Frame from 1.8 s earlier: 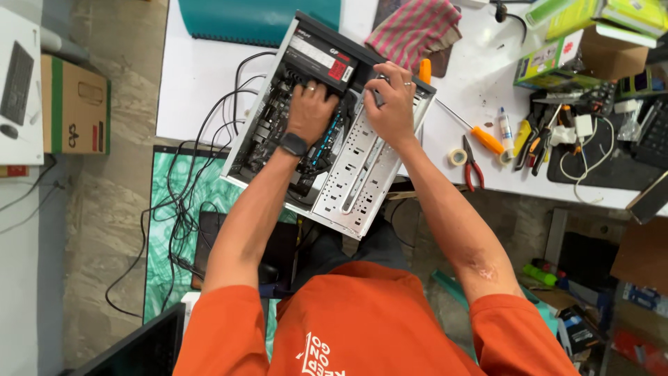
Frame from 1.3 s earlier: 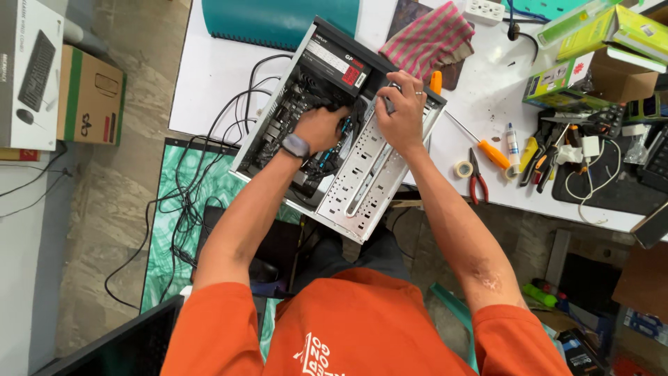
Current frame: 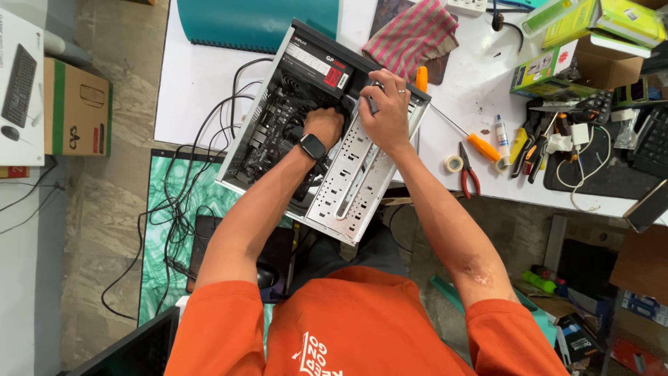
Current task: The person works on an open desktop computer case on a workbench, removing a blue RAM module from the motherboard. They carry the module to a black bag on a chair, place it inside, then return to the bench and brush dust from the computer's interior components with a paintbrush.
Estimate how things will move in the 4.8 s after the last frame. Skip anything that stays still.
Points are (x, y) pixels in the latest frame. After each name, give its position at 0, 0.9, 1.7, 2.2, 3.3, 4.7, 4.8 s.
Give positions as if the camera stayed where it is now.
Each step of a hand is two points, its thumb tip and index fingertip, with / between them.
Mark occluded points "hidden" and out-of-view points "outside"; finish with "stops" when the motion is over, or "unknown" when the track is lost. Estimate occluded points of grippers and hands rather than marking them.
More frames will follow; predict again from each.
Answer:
left hand: (342, 117)/(339, 121) (335, 120)/(333, 123) (331, 135)/(329, 137) (330, 129)/(327, 131) (324, 137)/(319, 122) (261, 232)/(271, 232) (266, 234)/(275, 233)
right hand: (362, 101)/(363, 97) (357, 107)/(357, 102) (356, 120)/(355, 116) (352, 118)/(350, 114) (353, 120)/(352, 116) (286, 233)/(281, 234) (290, 235)/(286, 235)

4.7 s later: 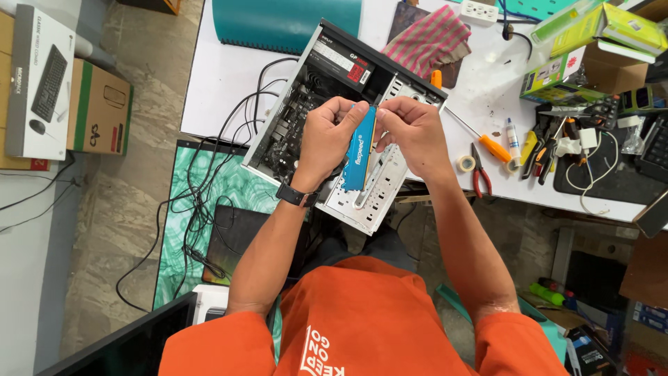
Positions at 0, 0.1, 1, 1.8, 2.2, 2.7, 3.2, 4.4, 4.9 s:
blue RAM module: (360, 148) (363, 148) (371, 138) (371, 132) (379, 124) (424, 127) (505, 190) (497, 298) (512, 331)
left hand: (363, 104)/(365, 114) (368, 105)/(370, 115) (377, 112)/(367, 133) (379, 102)/(367, 125) (398, 92)/(387, 116) (471, 108)/(462, 113) (604, 222)/(588, 217) outside/(561, 373) outside
right hand: (382, 111)/(375, 115) (386, 112)/(380, 115) (391, 119)/(394, 127) (385, 141)/(387, 148) (398, 152)/(401, 158) (470, 178)/(476, 194) (601, 273)/(604, 265) outside outside

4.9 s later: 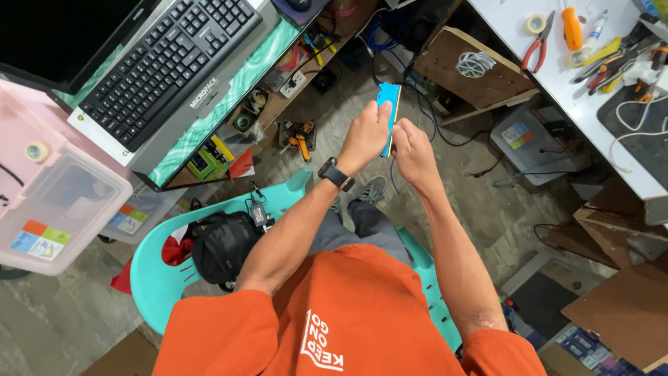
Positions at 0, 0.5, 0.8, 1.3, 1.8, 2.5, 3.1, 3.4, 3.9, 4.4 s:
blue RAM module: (389, 119) (418, 129) (460, 132) (556, 168) (583, 178) (612, 119) (628, 84) (628, 84) (628, 84) hidden
left hand: (386, 104)/(381, 119) (433, 106)/(429, 121) (498, 129)/(493, 128) (629, 168)/(639, 161) outside outside outside/(663, 208) (522, 280)/(517, 284) (328, 326)/(324, 331) (313, 372)/(313, 375)
right hand: (396, 128)/(394, 142) (463, 107)/(453, 121) (520, 128)/(513, 135) (644, 183)/(643, 174) outside outside (652, 214)/(645, 211) (499, 285)/(497, 285) (298, 340)/(299, 346) (298, 375)/outside

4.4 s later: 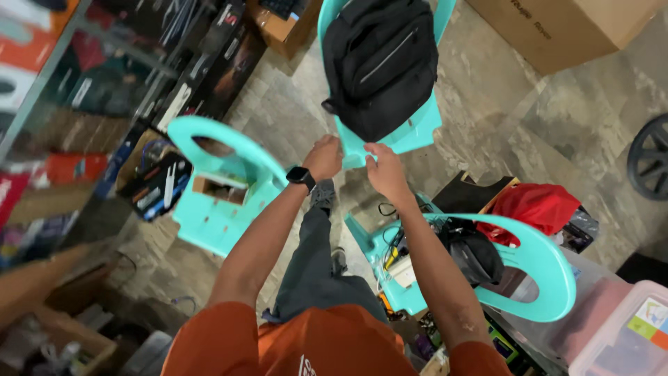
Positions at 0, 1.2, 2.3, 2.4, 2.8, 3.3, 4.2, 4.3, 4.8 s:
black backpack: (380, 65) (359, 73) (349, 78) (347, 75) (336, 76) (337, 79) (334, 86) (332, 87) (328, 87)
left hand: (344, 151)/(342, 139) (334, 131)/(327, 111) (337, 129)/(331, 128) (336, 128)/(332, 132) (336, 120)/(333, 124) (343, 120)/(328, 116) (322, 139)/(319, 141) (325, 135)/(317, 137) (322, 137)/(318, 135)
right hand: (365, 156)/(364, 145) (332, 111)/(339, 84) (339, 129)/(345, 113) (338, 128)/(345, 109) (335, 123)/(342, 107) (344, 117)/(348, 115) (327, 118)/(331, 116) (328, 118)/(330, 116) (336, 120)/(341, 117)

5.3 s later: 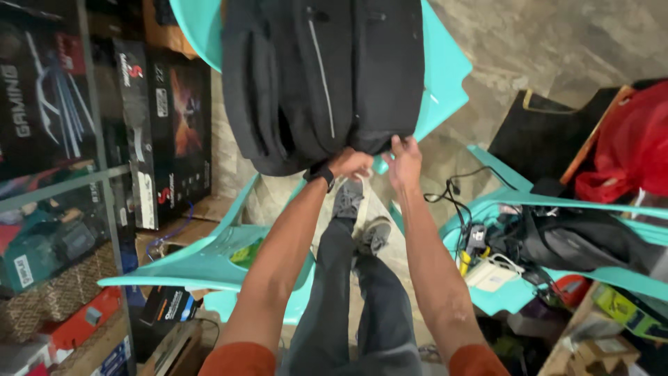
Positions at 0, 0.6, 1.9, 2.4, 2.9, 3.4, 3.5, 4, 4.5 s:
black backpack: (324, 81) (318, 80) (312, 61) (317, 26) outside outside outside outside outside
left hand: (384, 158)/(383, 163) (374, 147)/(378, 152) (306, 156)/(300, 158) (384, 101)/(386, 97) outside outside outside (495, 54)/(485, 63) (474, 94)/(463, 103)
right hand: (394, 128)/(396, 127) (385, 135)/(386, 125) (334, 171)/(331, 177) (445, 87)/(442, 73) outside (489, 16)/outside (504, 48)/outside (538, 91)/(531, 66) (440, 77)/(419, 87)

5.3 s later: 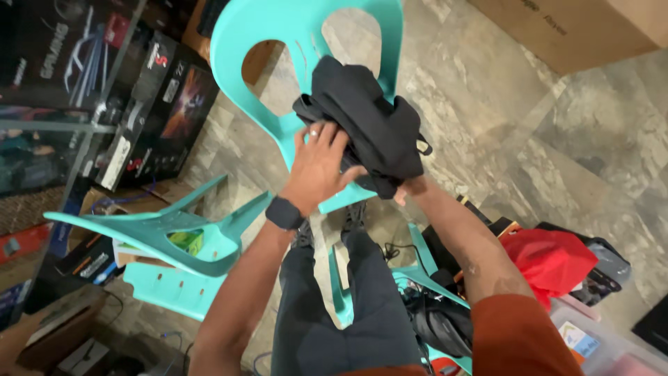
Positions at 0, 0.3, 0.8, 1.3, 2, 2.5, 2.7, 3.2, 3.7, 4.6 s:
black backpack: (363, 123) (365, 136) (377, 116) (383, 119) (378, 121) (375, 119) (371, 119) (370, 115) (387, 132) outside
left hand: (359, 172)/(351, 139) (364, 181)/(362, 143) (405, 141)/(393, 118) (407, 128)/(393, 119) (395, 124)/(385, 112) (397, 132)/(364, 117) (419, 171)/(416, 142) (406, 171)/(435, 156) (406, 182)/(429, 157) outside
right hand: (360, 173)/(356, 128) (357, 166)/(363, 125) (376, 153)/(383, 114) (387, 148)/(400, 116) (371, 157)/(382, 127) (374, 155)/(378, 125) (372, 161)/(374, 131) (376, 167)/(376, 139) (412, 187)/(419, 179) outside

